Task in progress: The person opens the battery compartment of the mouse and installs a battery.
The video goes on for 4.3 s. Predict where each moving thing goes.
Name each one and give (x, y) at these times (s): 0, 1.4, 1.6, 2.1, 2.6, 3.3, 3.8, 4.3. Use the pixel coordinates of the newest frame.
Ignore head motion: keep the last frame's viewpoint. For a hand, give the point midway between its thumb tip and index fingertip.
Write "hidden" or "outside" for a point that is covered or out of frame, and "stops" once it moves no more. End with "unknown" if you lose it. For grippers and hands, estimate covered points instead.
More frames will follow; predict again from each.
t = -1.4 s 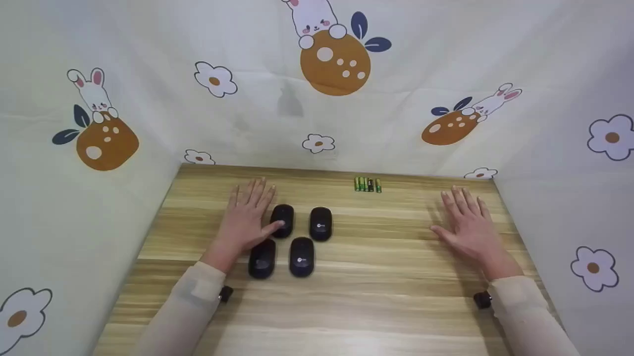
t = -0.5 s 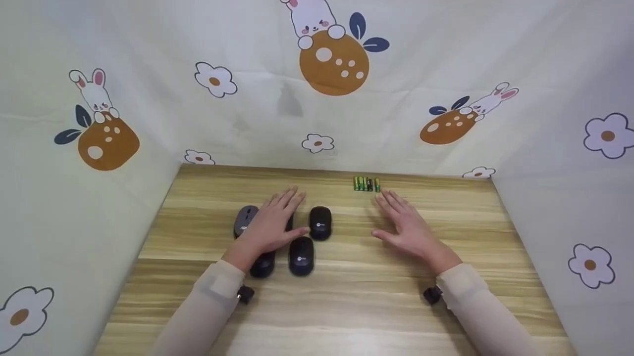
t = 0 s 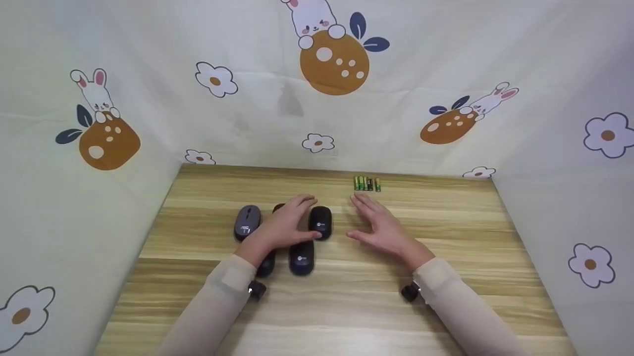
black wireless mouse: (320, 222) (320, 223) (320, 223) (326, 218) (334, 213) (344, 216) (347, 217) (350, 217)
left hand: (315, 219) (317, 226) (318, 226) (323, 222) (329, 214) (339, 220) (342, 220) (344, 221)
right hand: (346, 217) (318, 226) (317, 226) (324, 222) (332, 218) (342, 219) (346, 220) (350, 220)

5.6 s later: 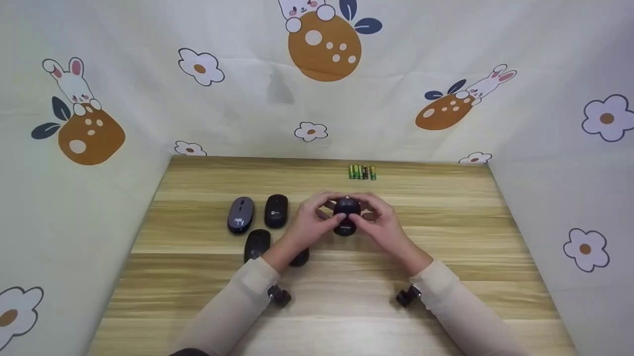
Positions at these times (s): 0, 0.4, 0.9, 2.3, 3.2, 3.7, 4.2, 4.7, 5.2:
black battery cover: (349, 203) (349, 204) (350, 207) (350, 209) (351, 205) (353, 201) (362, 196) (374, 192) (379, 189)
right hand: (345, 209) (345, 210) (343, 215) (345, 215) (348, 210) (352, 205) (360, 200) (373, 195) (377, 192)

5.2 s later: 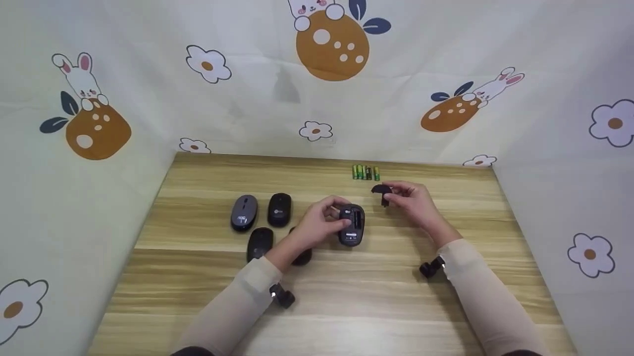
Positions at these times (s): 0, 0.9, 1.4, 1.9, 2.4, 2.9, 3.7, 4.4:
right hand: (381, 192) (380, 191) (381, 192) (380, 192) (381, 192) (382, 191) (377, 178) (371, 175)

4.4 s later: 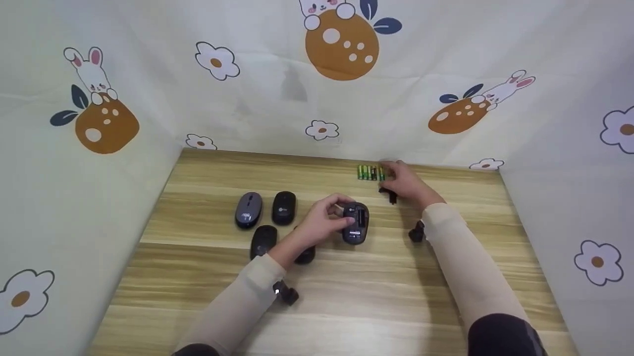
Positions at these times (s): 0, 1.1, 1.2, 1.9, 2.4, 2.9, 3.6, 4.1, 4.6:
green AA battery: (382, 173) (390, 171) (391, 171) (390, 174) (383, 182) (379, 187) (373, 200) (368, 207) (366, 211)
right hand: (376, 176) (385, 175) (385, 174) (384, 178) (376, 186) (373, 192) (364, 207) stops

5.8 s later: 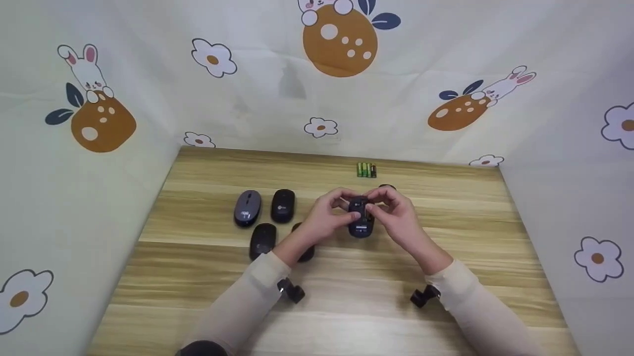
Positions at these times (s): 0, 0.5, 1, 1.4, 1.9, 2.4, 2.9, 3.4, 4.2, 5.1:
black wireless mouse: (361, 218) (362, 218) (361, 216) (361, 214) (365, 210) (368, 205) (370, 200) stops
green AA battery: (368, 212) (369, 214) (367, 209) (367, 207) (370, 203) (373, 198) (375, 193) stops
right hand: (363, 205) (364, 205) (361, 212) (359, 218) (361, 214) (365, 209) (366, 204) stops

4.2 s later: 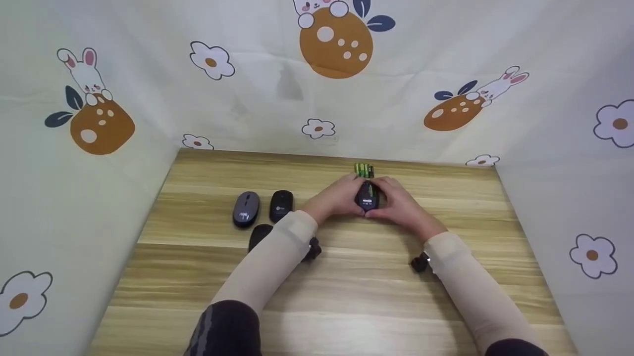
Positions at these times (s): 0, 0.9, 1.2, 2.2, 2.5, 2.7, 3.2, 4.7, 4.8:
left hand: (363, 201) (363, 201) (363, 200) (355, 198) (347, 202) (340, 206) (319, 219) (296, 244) (296, 245)
right hand: (363, 200) (362, 201) (364, 201) (363, 203) (360, 210) (357, 216) (343, 228) (302, 246) (301, 245)

